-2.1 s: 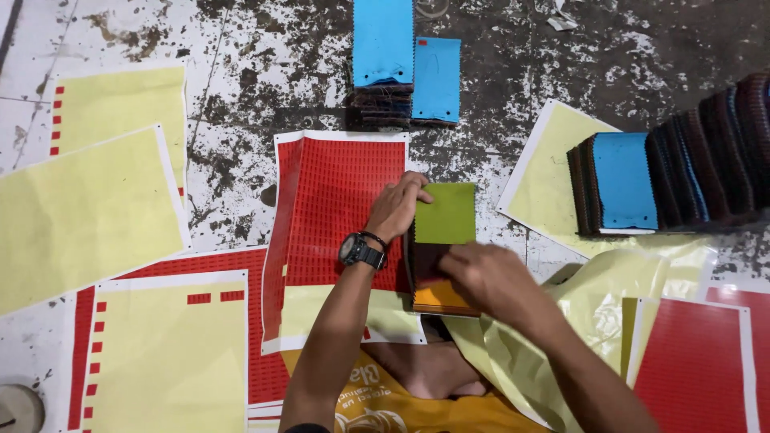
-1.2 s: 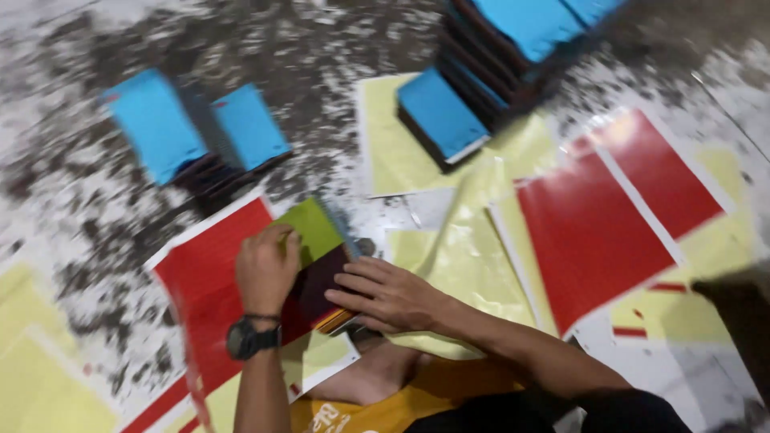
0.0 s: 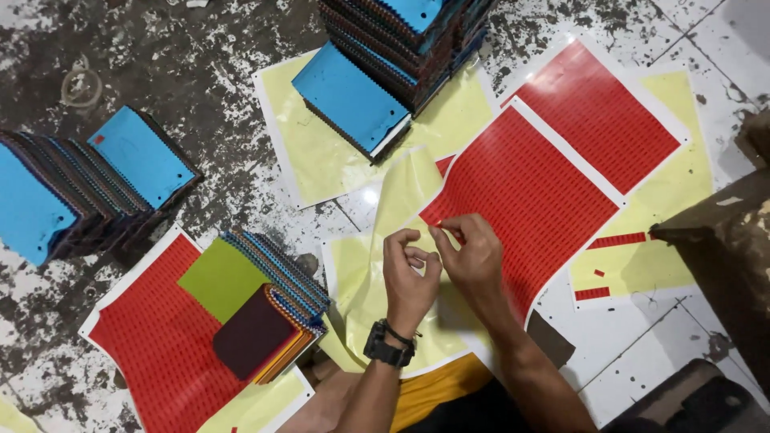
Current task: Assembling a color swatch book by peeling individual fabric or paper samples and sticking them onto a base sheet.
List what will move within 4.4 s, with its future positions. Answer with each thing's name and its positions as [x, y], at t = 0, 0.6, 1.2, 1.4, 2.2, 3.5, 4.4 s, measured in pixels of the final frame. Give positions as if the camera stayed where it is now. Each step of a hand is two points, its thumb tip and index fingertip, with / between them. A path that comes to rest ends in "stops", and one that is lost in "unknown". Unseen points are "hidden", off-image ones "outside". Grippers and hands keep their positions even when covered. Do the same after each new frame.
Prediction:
red sticker sheet with loose yellow backing: [523, 204] [524, 205] [527, 201] [527, 205] [528, 204] [527, 200] [521, 188]
small red sticker: hidden hidden hidden hidden hidden [413, 230] [237, 325]
small red sticker: hidden hidden [420, 227] [407, 221] [409, 217] [389, 210] [205, 316]
small red sticker: hidden [419, 231] [399, 216] [397, 213] [402, 213] hidden hidden
left hand: [432, 257]/[417, 235] [420, 237]/[418, 232] [425, 239]/[400, 218] [423, 244]/[396, 217] [423, 243]/[402, 217] [414, 239]/[389, 214] [269, 353]/[240, 324]
right hand: [434, 230]/[442, 224] [432, 230]/[442, 222] [427, 225]/[442, 210] [429, 225]/[436, 221] [435, 222]/[441, 213] [422, 217]/[431, 212] [278, 315]/[253, 317]

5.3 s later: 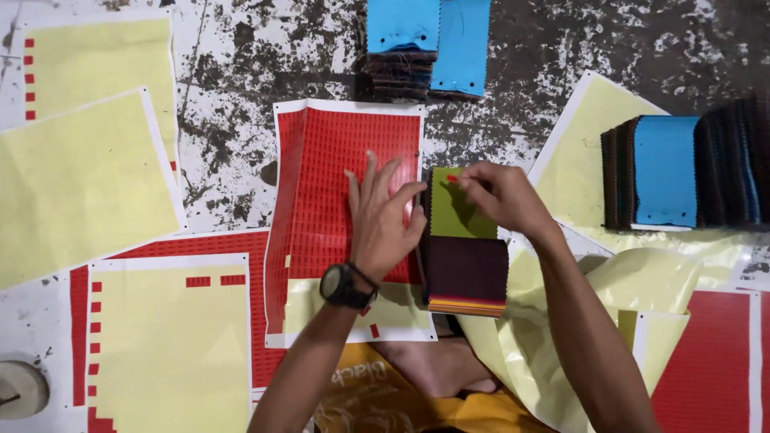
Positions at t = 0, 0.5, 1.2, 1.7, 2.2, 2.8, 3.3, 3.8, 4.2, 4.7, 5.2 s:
small red sticker: hidden hidden hidden [433, 178] [448, 176] [444, 177] [444, 178] hidden hidden hidden hidden
left hand: [416, 207]/[422, 187] [424, 191]/[428, 184] [421, 191]/[430, 168] [420, 198]/[433, 162] [413, 195]/[419, 151] [416, 190]/[439, 180] [405, 182]/[419, 160] [423, 189]/[434, 162] [419, 193]/[437, 167] [417, 189]/[437, 184] [404, 176]/[413, 157]
right hand: [461, 187]/[458, 185] [455, 179]/[451, 184] [456, 181]/[456, 176] [453, 191]/[449, 183] [461, 183]/[455, 185] [452, 189]/[449, 179] [464, 174]/[471, 182] [452, 194]/[448, 190] [453, 186]/[451, 187] [458, 186]/[454, 164] [463, 180]/[472, 189]

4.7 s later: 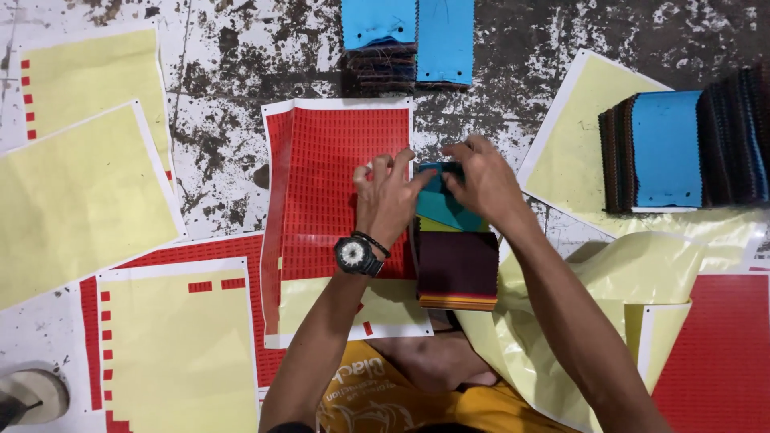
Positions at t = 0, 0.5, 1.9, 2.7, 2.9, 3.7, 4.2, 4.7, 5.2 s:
partly peeled red sticker sheet: [342, 221] [342, 221] [342, 221] [342, 221] [342, 221] [342, 221] [333, 227] [330, 249] [320, 279]
left hand: [405, 184]/[425, 178] [390, 172]/[398, 152] [415, 184]/[427, 178] [426, 188]/[433, 181] [425, 196]/[429, 179] [413, 223]/[407, 187] [358, 348]/[380, 311] [323, 351]/[327, 346] [298, 424]/[305, 415]
right hand: [447, 179]/[442, 157] [451, 173]/[460, 181] [461, 180]/[456, 159] [459, 224]/[459, 210] [449, 220]/[458, 214] [458, 213]/[453, 189] [373, 370]/[368, 336] [361, 372]/[363, 345] [383, 432]/[375, 419]

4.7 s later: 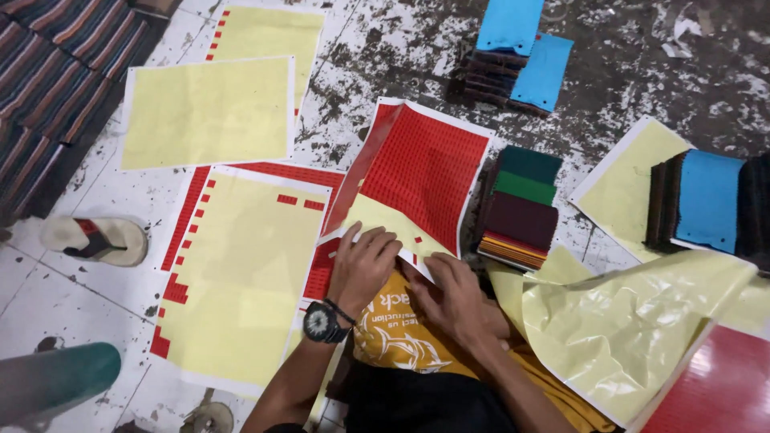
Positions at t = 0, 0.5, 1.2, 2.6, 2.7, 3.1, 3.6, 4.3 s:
partly peeled red sticker sheet: [409, 192] [392, 214] stops
left hand: [392, 250]/[397, 247] [356, 297]/[365, 291] [405, 284]/[387, 246] [436, 308]/[424, 293] [435, 308]/[425, 295] [431, 299]/[431, 278] [426, 306]/[421, 282] [424, 304]/[417, 276]
right hand: [412, 284]/[424, 259] [419, 336]/[419, 317] [445, 294]/[449, 280] [443, 291]/[444, 283] [444, 287]/[443, 283] [431, 299]/[424, 286] [446, 281]/[443, 278] [444, 274]/[444, 274]

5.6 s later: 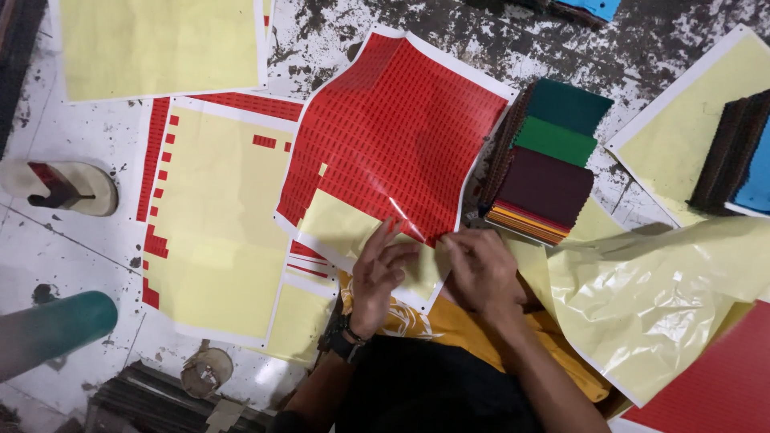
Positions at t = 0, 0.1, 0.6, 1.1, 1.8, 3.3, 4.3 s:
left hand: [406, 273]/[388, 220] [407, 278]/[387, 221] [395, 272]/[372, 218] [401, 295]/[367, 225] [356, 251]/[351, 210] [357, 220]/[364, 192] [572, 185]/[582, 187]
right hand: [444, 241]/[446, 239] [429, 256]/[430, 253] [434, 244]/[433, 245] [410, 266]/[412, 252] [405, 293]/[409, 291] [404, 315]/[402, 295] [585, 206]/[581, 203]

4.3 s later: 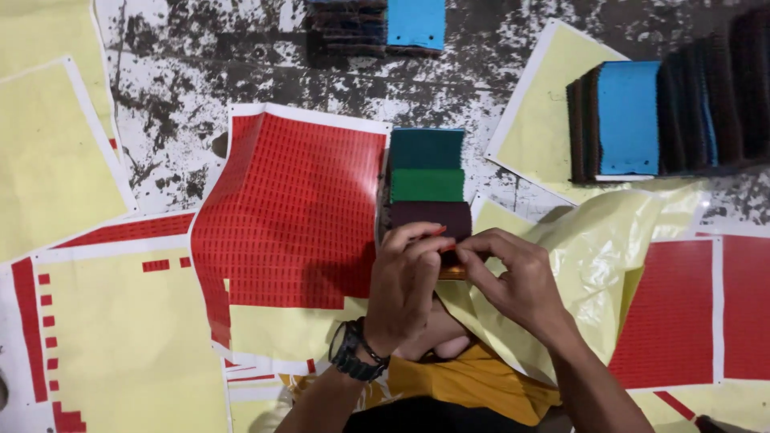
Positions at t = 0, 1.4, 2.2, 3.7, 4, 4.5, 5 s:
left hand: [427, 257]/[447, 242] [385, 152]/[398, 140] [373, 164]/[388, 123] [359, 148]/[371, 114] [373, 156]/[389, 118] [387, 152]/[406, 124] [391, 161]/[415, 124]
right hand: [462, 250]/[458, 249] [421, 143]/[416, 124] [413, 186]/[409, 172] [424, 137]/[430, 142] [414, 160]/[411, 148] [407, 154]/[408, 151] [408, 155]/[407, 153]

